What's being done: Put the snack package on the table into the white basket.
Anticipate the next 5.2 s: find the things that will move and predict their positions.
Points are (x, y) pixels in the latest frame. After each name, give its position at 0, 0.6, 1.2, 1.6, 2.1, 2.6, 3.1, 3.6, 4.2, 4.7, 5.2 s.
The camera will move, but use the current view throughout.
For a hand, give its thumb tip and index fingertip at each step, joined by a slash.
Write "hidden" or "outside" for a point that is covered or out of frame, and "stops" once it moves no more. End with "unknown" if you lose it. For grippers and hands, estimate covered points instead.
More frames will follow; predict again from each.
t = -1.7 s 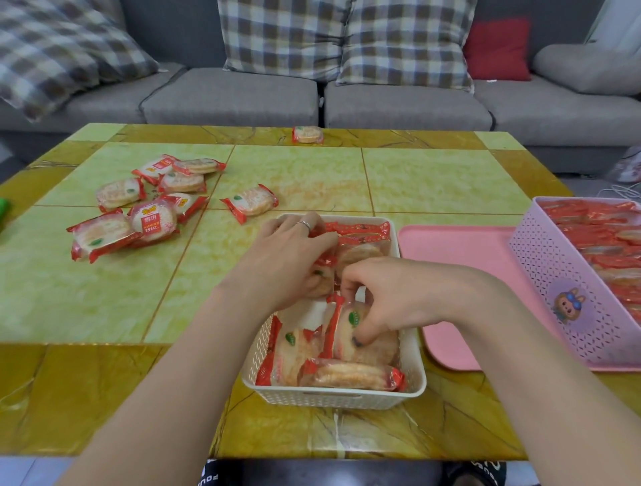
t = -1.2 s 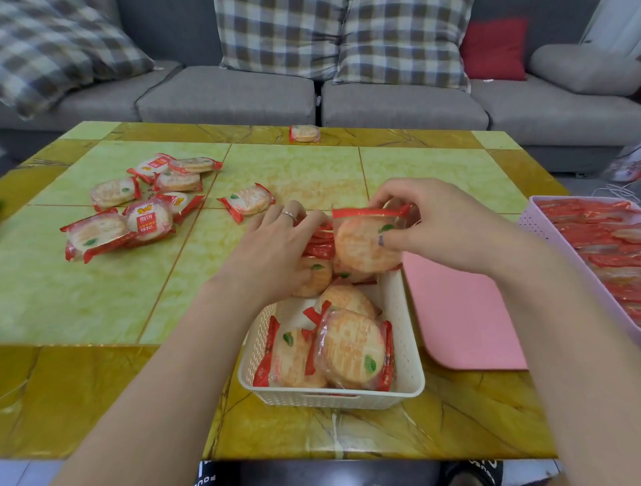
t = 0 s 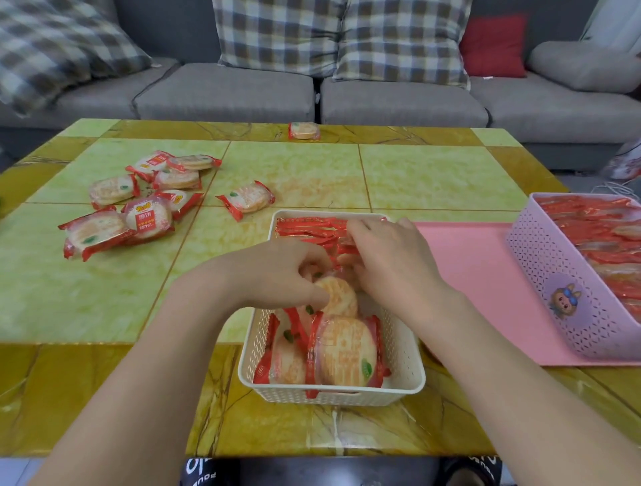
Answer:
red-edged rice cracker packet: (347, 351) (347, 351) (347, 351) (355, 352) (333, 306) (337, 283) (333, 289) (357, 276) (347, 294) stops
red-edged rice cracker packet: (334, 299) (324, 285) (349, 280) (346, 283) hidden hidden hidden hidden hidden hidden hidden
left hand: (327, 298)/(336, 275) (322, 287)/(330, 255) (327, 287)/(320, 282) (358, 354)/(338, 311) (343, 307)/(340, 279) (337, 295)/(346, 254) (333, 296)/(342, 251) (295, 265)/(312, 246) (295, 276)/(322, 237) (320, 298)/(329, 210) (347, 302)/(330, 200)
right hand: (359, 254)/(351, 238) (338, 290)/(332, 263) (367, 263)/(355, 256) (366, 265)/(354, 256) (378, 271)/(350, 259) (355, 283)/(356, 232) (355, 278)/(355, 255) (365, 264)/(344, 252) (362, 286)/(351, 262) (343, 295)/(342, 227) (359, 287)/(352, 218)

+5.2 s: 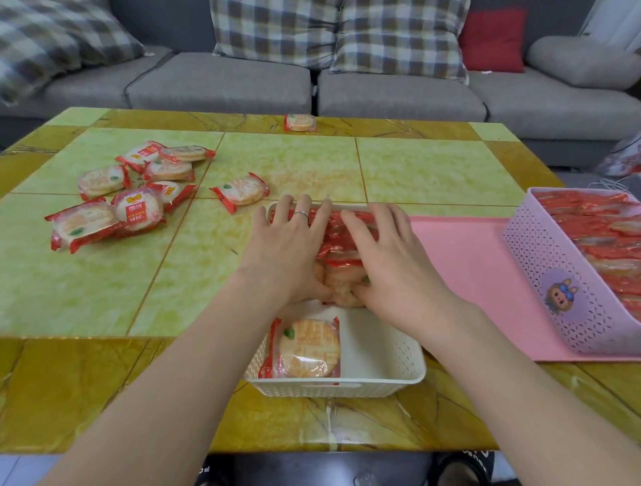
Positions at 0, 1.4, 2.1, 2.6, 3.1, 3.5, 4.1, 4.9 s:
red-edged rice cracker packet: (304, 348) (304, 348) (310, 345) (318, 321) (311, 266) (310, 287) (305, 290) (305, 290)
left hand: (342, 296)/(325, 192) (295, 293)/(318, 197) (294, 335)/(285, 315) (302, 320)/(309, 295) (294, 255)/(319, 241) (312, 275)/(321, 257) (310, 293)/(315, 222) (297, 287)/(309, 197)
right hand: (355, 282)/(348, 210) (353, 285)/(352, 207) (382, 265)/(360, 243) (374, 270)/(360, 248) (378, 263)/(366, 247) (381, 262)/(362, 245) (380, 263)/(369, 258) (370, 270)/(360, 246)

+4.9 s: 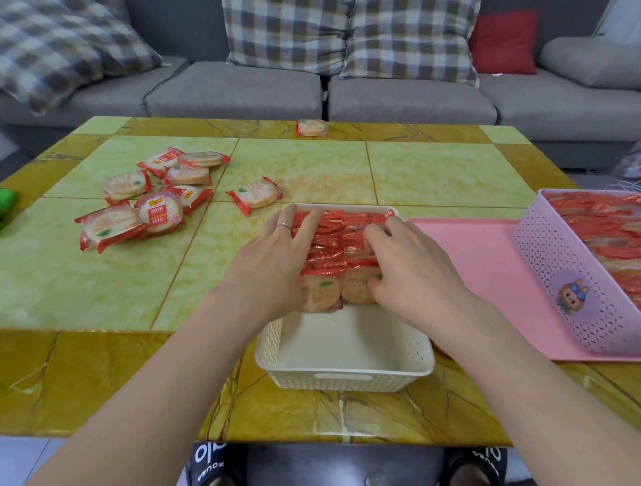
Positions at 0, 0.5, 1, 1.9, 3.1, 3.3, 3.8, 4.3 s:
red-edged rice cracker packet: (255, 194) (255, 194) (255, 194) (213, 151) (207, 202) (205, 207) (208, 234) (202, 242)
bunch of rice cracker packets: (190, 177) (190, 177) (190, 177) (190, 177) (200, 200) (199, 205) (199, 219) (198, 229)
red-edged rice cracker packet: (110, 225) (110, 225) (110, 225) (146, 217) (171, 240) (171, 246) (149, 247) (149, 246)
red-edged rice cracker packet: (159, 211) (159, 211) (159, 211) (173, 230) (201, 250) (202, 255) (176, 268) (157, 270)
left hand: (311, 285)/(322, 199) (330, 278)/(293, 189) (187, 215)/(115, 190) (177, 218)/(134, 182) (206, 252)/(162, 209) (207, 258)/(164, 215) (181, 254)/(134, 221) (172, 251)/(139, 235)
right hand: (381, 269)/(371, 246) (350, 276)/(351, 246) (254, 169)/(266, 153) (206, 153)/(213, 150) (194, 209)/(205, 203) (189, 216)/(202, 210) (186, 222)/(193, 189) (167, 235)/(188, 204)

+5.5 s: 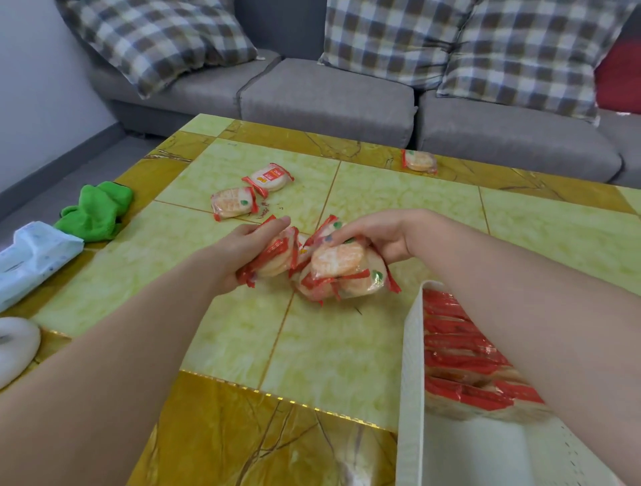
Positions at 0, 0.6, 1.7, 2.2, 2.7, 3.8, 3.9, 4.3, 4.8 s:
red-edged rice cracker packet: (339, 261) (324, 227) outside outside hidden outside stops
bunch of rice cracker packets: (343, 268) (326, 249) outside outside outside outside outside outside outside
red-edged rice cracker packet: (268, 253) (273, 247) outside outside outside outside stops
red-edged rice cracker packet: (278, 263) (278, 258) outside outside outside hidden hidden hidden hidden
left hand: (293, 216)/(280, 236) (290, 208)/(285, 247) (601, 439)/(524, 393) (535, 442)/(493, 408) (497, 450)/(504, 393) (469, 420)/(485, 416) (478, 436)/(494, 427) (474, 431)/(495, 412) (462, 416)/(485, 401)
right hand: (328, 248)/(325, 252) (314, 214)/(306, 223) outside/(599, 407) (567, 463)/(587, 361) (553, 457)/(525, 434) outside/(478, 409) outside/(482, 417) outside/(511, 439) (524, 475)/(535, 480)

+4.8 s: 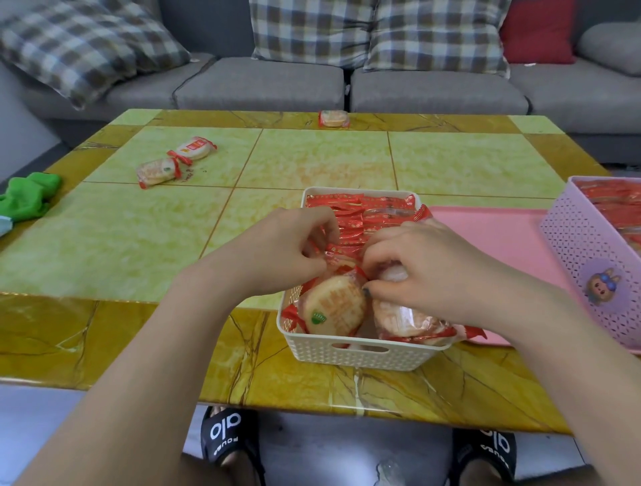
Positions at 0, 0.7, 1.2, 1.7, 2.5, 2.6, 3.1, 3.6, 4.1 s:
bunch of rice cracker packets: (409, 306) (389, 325) (389, 325) (389, 325) hidden hidden hidden hidden hidden
left hand: (321, 263)/(336, 247) (326, 243)/(331, 226) (316, 250)/(338, 235) (333, 276)/(319, 273) (331, 270)/(328, 274) (333, 266)/(333, 270) (333, 292)/(327, 278) (319, 264)/(329, 255) (323, 296)/(328, 269)
right hand: (358, 284)/(362, 283) (356, 295)/(367, 270) (359, 296)/(352, 284) (365, 289)/(363, 284) (354, 284)/(350, 285) (357, 279)/(353, 283) (350, 288)/(343, 291) (356, 263)/(350, 269) (339, 276)/(347, 253)

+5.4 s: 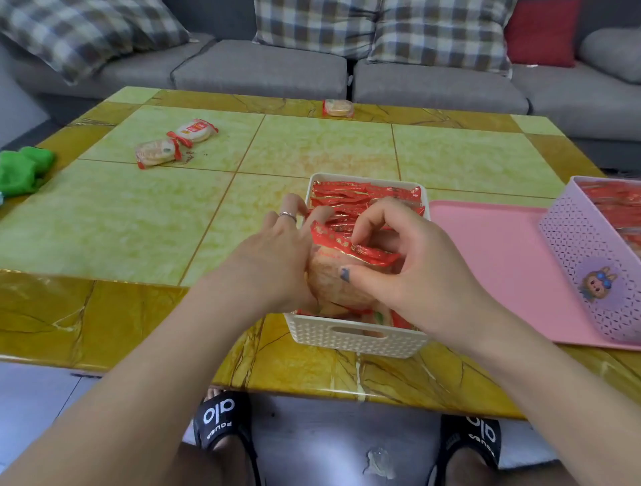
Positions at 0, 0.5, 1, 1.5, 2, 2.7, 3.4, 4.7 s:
red-edged rice cracker packet: (349, 273) (330, 290) hidden hidden hidden hidden hidden hidden
red-edged rice cracker packet: hidden hidden (385, 299) (404, 270) (351, 276) (325, 301) stops
left hand: (314, 301)/(331, 212) (336, 307)/(332, 208) (344, 309)/(341, 217) (342, 309)/(343, 214) (323, 313)/(338, 225) (312, 302)/(333, 222) (322, 305)/(335, 231) (356, 310)/(370, 217)
right hand: (345, 270)/(355, 243) (336, 291)/(337, 286) (372, 292)/(377, 273) (417, 234)/(402, 221) (377, 243)/(354, 243) (328, 281)/(311, 283) (348, 300)/(331, 302) (387, 276)/(393, 247)

